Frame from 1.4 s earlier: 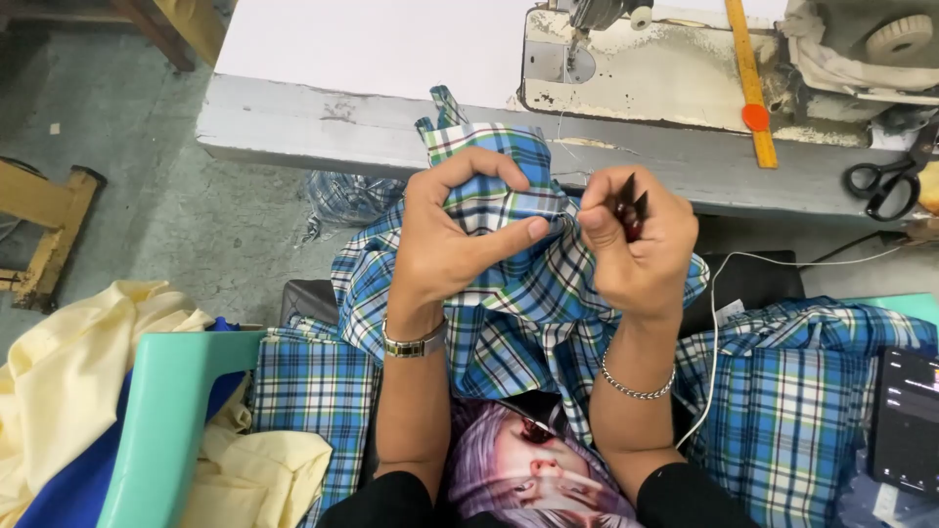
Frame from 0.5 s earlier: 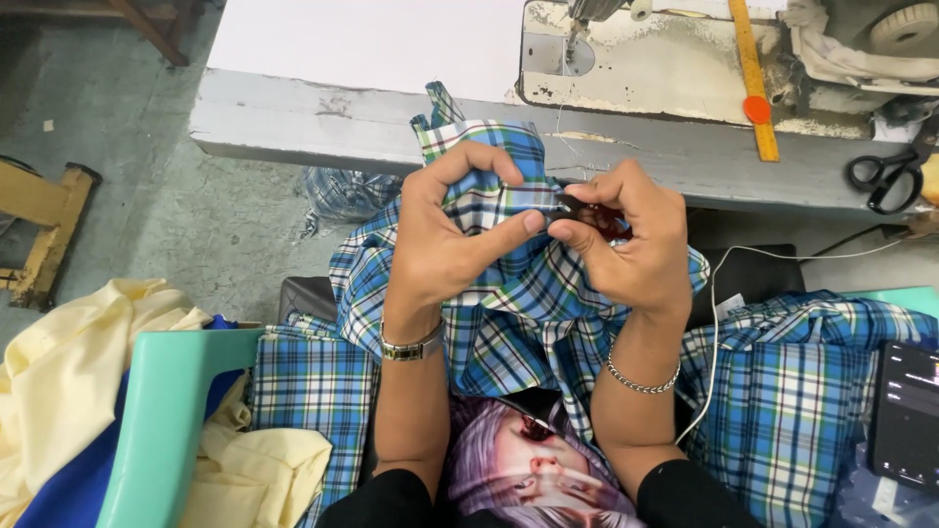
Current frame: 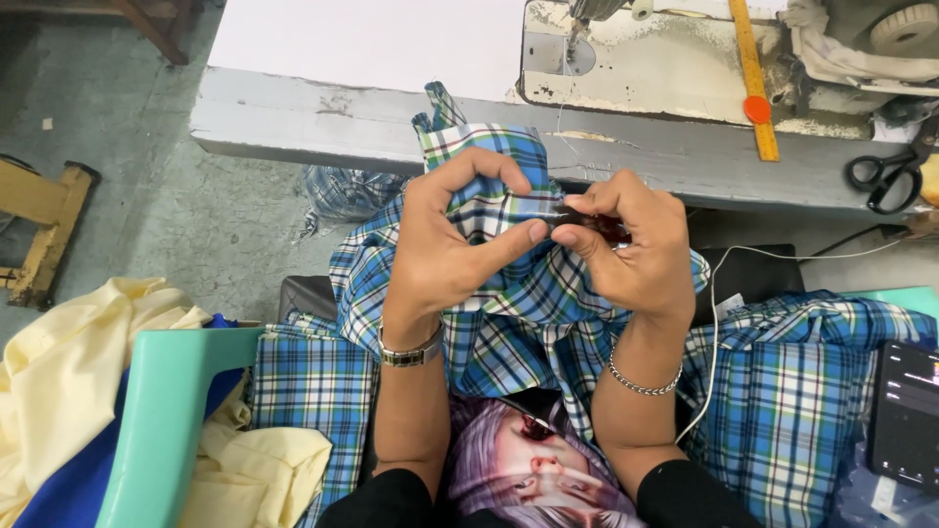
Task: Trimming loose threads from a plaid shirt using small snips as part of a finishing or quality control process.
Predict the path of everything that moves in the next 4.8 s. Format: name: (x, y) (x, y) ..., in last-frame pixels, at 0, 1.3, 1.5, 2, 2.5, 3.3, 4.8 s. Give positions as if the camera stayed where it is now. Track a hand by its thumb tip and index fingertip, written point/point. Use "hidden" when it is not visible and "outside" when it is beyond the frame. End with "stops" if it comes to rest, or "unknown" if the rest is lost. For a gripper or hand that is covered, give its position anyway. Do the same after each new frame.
dark red thread snips: (590, 221) (594, 217) (594, 220) (595, 222) (644, 212) (601, 220) (644, 219)
right hand: (558, 223)/(578, 213) (559, 214)/(582, 206) (559, 219)/(584, 204) (558, 224)/(585, 208) (622, 223)/(605, 185) (558, 212)/(565, 214) (585, 206)/(590, 205)

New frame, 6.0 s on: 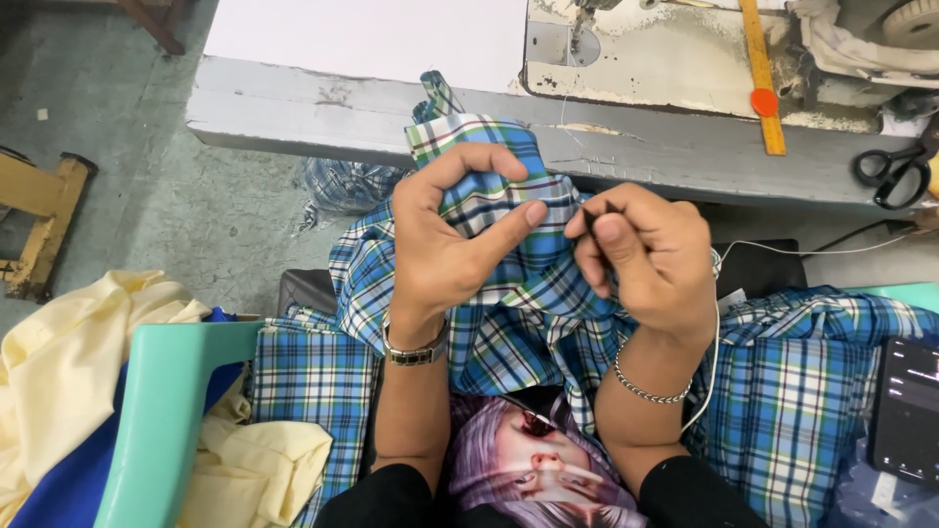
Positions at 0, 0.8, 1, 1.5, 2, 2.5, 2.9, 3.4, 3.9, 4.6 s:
blue plaid shirt: (518, 279) (518, 278) (517, 279) (517, 279) (517, 297) (531, 314) (532, 312) (524, 297) (524, 288) (514, 279)
dark red thread snips: (599, 235) (596, 210) (595, 207) (594, 207) (609, 244) (619, 263) (619, 258) (620, 238) (623, 216) (611, 200)
left hand: (540, 197)/(519, 165) (540, 197)/(527, 170) (540, 195)/(526, 167) (541, 197)/(524, 169) (564, 244)/(534, 207) (566, 259)/(534, 227) (566, 255)/(536, 222) (562, 235)/(538, 207) (565, 219)/(552, 186) (539, 188)/(527, 157)
right hand: (599, 214)/(573, 236) (584, 202)/(565, 238) (585, 201)/(565, 234) (583, 202)/(563, 235) (596, 247)/(580, 273) (607, 270)/(586, 285) (608, 268)/(587, 280) (625, 235)/(594, 245) (589, 198)/(591, 210) (577, 204)/(597, 185)

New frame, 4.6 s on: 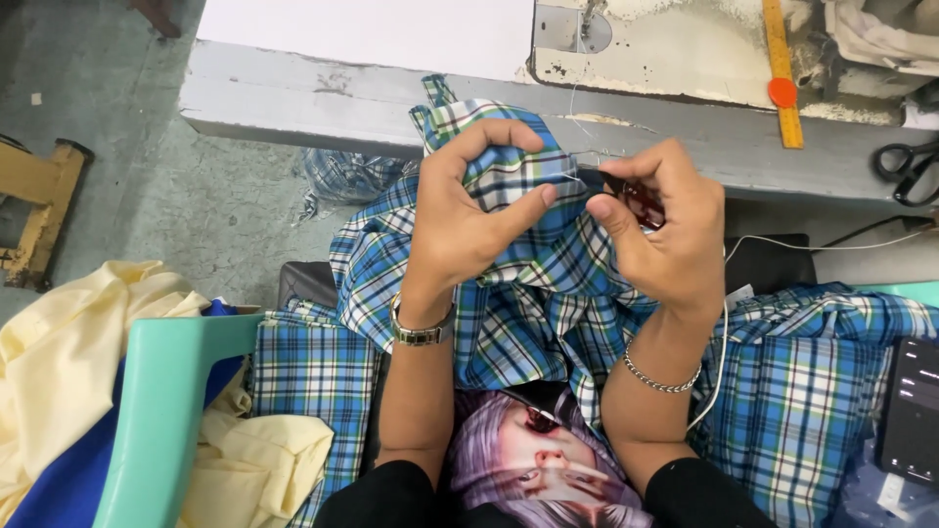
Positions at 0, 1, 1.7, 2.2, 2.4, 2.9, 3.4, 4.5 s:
blue plaid shirt: (522, 276) (519, 271) (531, 277) (532, 272) (531, 274) (518, 277) (509, 270) (582, 248)
dark red thread snips: (625, 194) (625, 195) (623, 216) (622, 213) (620, 214) (637, 202) (646, 218) outside
left hand: (551, 181)/(538, 148) (559, 196)/(549, 159) (576, 209)/(575, 161) (573, 204)/(568, 158) (565, 205)/(562, 160) (557, 218)/(557, 171) (474, 150)/(465, 124) (495, 184)/(477, 107)
right hand: (589, 197)/(610, 178) (579, 204)/(616, 179) (583, 209)/(605, 196) (586, 200)/(603, 195) (579, 206)/(600, 197) (596, 200)/(625, 177) (590, 238)/(594, 190) outside

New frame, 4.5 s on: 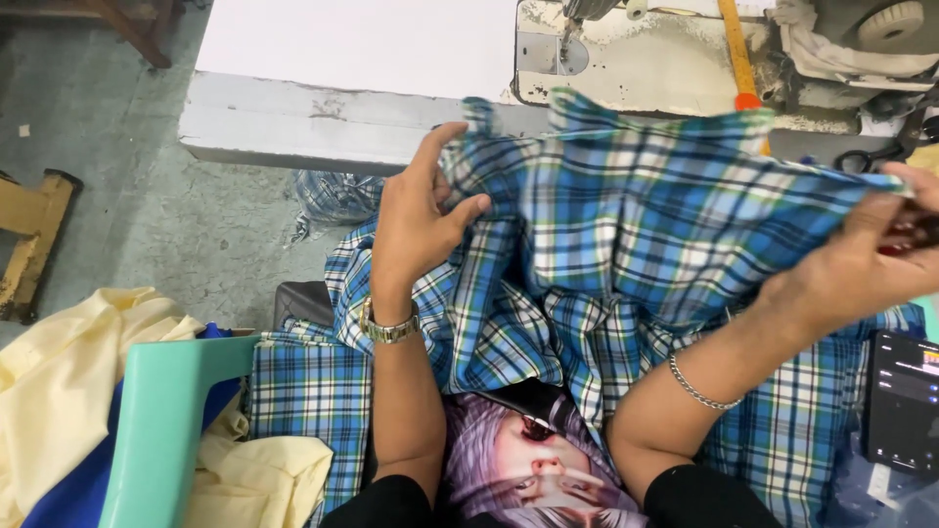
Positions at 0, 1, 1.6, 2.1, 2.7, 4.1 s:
blue plaid shirt: (572, 257) (567, 252) (564, 263) (544, 248) (538, 252) (527, 255)
dark red thread snips: (902, 232) (648, 205) (679, 183) (619, 254) (612, 242) (610, 227)
left hand: (487, 200)/(468, 129) (520, 181)/(511, 161) (564, 206)/(547, 219) (523, 161)/(505, 198) (527, 170)/(509, 202) (529, 169)/(510, 125)
right hand: (894, 173)/(903, 181) (583, 212)/(622, 133) (630, 163)/(658, 120) (585, 267)/(590, 237) (567, 242)/(587, 238) (571, 224)/(595, 211)

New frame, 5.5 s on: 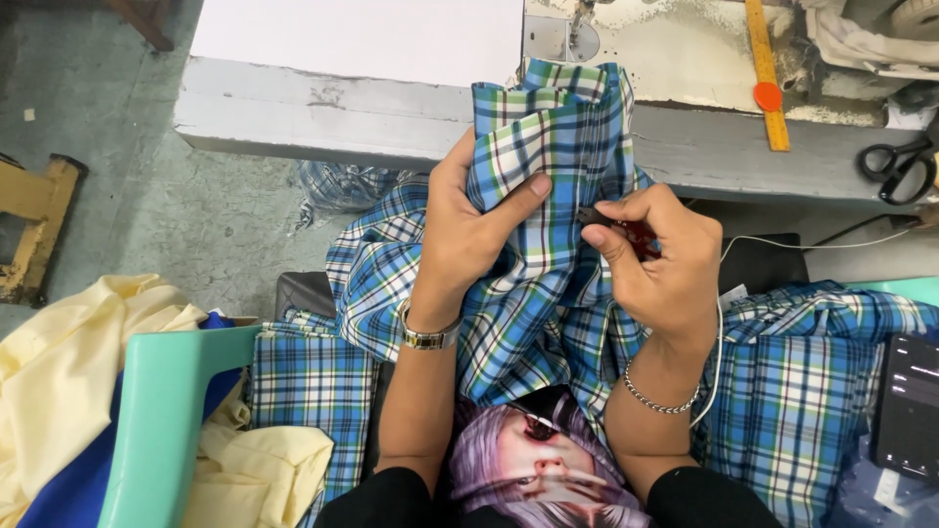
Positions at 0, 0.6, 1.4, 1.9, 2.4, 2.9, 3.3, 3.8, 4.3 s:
left hand: (551, 181)/(530, 119) (567, 191)/(542, 120) (558, 186)/(544, 119) (561, 184)/(547, 123) (564, 183)/(554, 127) (567, 191)/(558, 131) (564, 190)/(557, 137) stops
right hand: (590, 219)/(607, 216) (595, 210)/(612, 212) (591, 205)/(624, 209) (592, 204)/(624, 208) (590, 204)/(622, 208) (579, 219)/(613, 203) (588, 215)/(609, 217) (597, 210)/(621, 212) (593, 214)/(628, 190)

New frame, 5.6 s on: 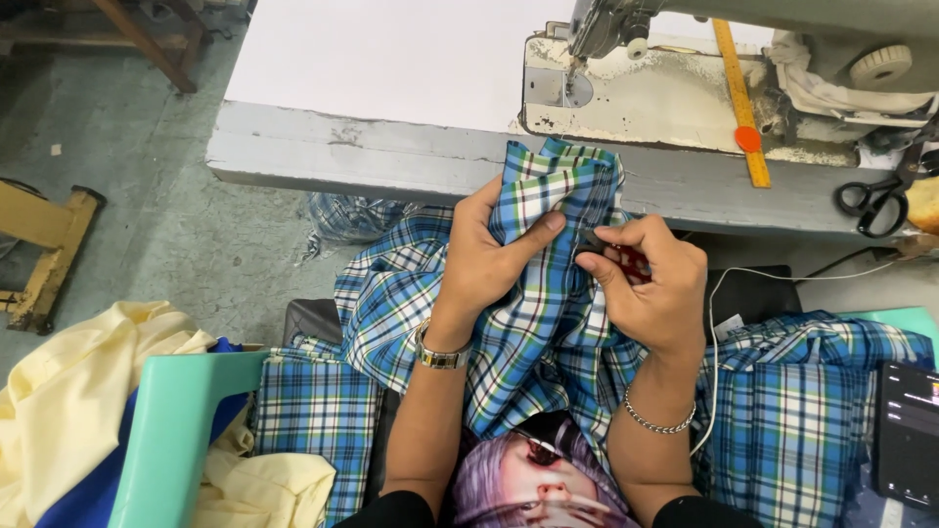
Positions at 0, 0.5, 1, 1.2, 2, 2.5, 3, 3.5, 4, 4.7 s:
dark red thread snips: (618, 254) (629, 249) (614, 252) (619, 252) (599, 237) (607, 231) (620, 221) (620, 261) (582, 281) (582, 279)
left hand: (565, 217)/(558, 174) (559, 216)/(554, 175) (566, 217)/(561, 178) (561, 216)/(556, 179) (510, 180)/(471, 148) (546, 226)/(559, 207) (550, 222)/(560, 235) (557, 202)/(564, 198) (570, 217)/(575, 211) (570, 220)/(579, 215)
right hand: (582, 250)/(606, 241) (597, 239)/(618, 226) (585, 245)/(604, 243) (583, 247)/(608, 238) (556, 239)/(568, 236) (575, 221)/(583, 216) (593, 234)/(597, 215) (662, 248)/(591, 265) (596, 244)/(556, 252) (594, 243)/(559, 251)

